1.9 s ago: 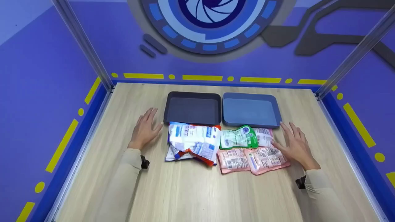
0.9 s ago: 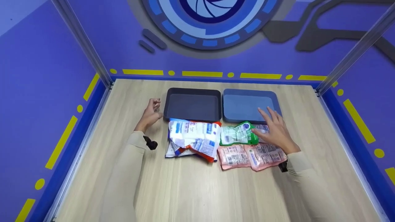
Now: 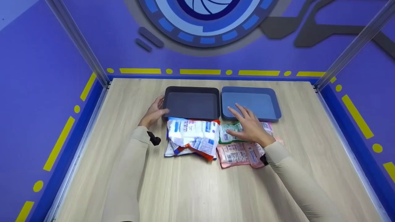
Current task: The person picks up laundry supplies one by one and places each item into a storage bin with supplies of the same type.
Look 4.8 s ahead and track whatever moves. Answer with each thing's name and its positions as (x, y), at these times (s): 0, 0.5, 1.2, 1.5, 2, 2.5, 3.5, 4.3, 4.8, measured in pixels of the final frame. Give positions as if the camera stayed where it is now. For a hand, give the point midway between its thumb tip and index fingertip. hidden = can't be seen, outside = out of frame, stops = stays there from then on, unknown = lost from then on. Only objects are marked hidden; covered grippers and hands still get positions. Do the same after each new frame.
right hand: (230, 122) (219, 123) (203, 128) (197, 132) (192, 138) stops

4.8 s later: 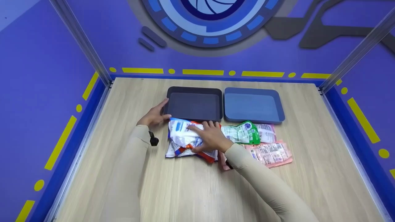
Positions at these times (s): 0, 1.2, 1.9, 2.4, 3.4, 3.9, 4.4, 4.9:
white detergent pouch with red trim: (194, 135) (194, 135) (195, 135) (196, 135) (199, 132) (201, 130) (202, 128) (201, 125)
right hand: (191, 141) (193, 138) (195, 137) (197, 138) (202, 135) (204, 132) (205, 129) (206, 126)

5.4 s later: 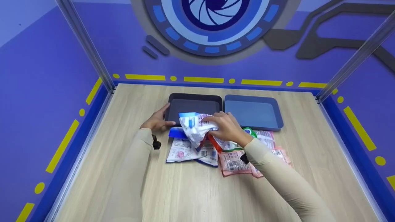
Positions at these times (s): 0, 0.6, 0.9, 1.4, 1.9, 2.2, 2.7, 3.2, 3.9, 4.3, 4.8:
white detergent pouch with red trim: (202, 127) (202, 122) (203, 118) (202, 116) (201, 112) (200, 109) (199, 105) (197, 103) (195, 105) (194, 107) (194, 109)
right hand: (207, 128) (206, 122) (206, 119) (206, 116) (205, 112) (205, 109) (204, 104) (202, 102) (200, 103) (200, 105) (200, 107)

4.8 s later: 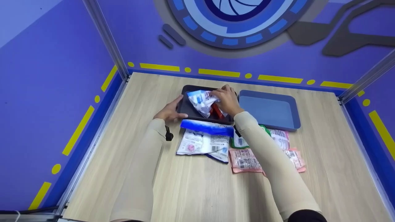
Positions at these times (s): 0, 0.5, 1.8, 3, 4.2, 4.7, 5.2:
right hand: (213, 101) (214, 102) (212, 109) (209, 110) unknown

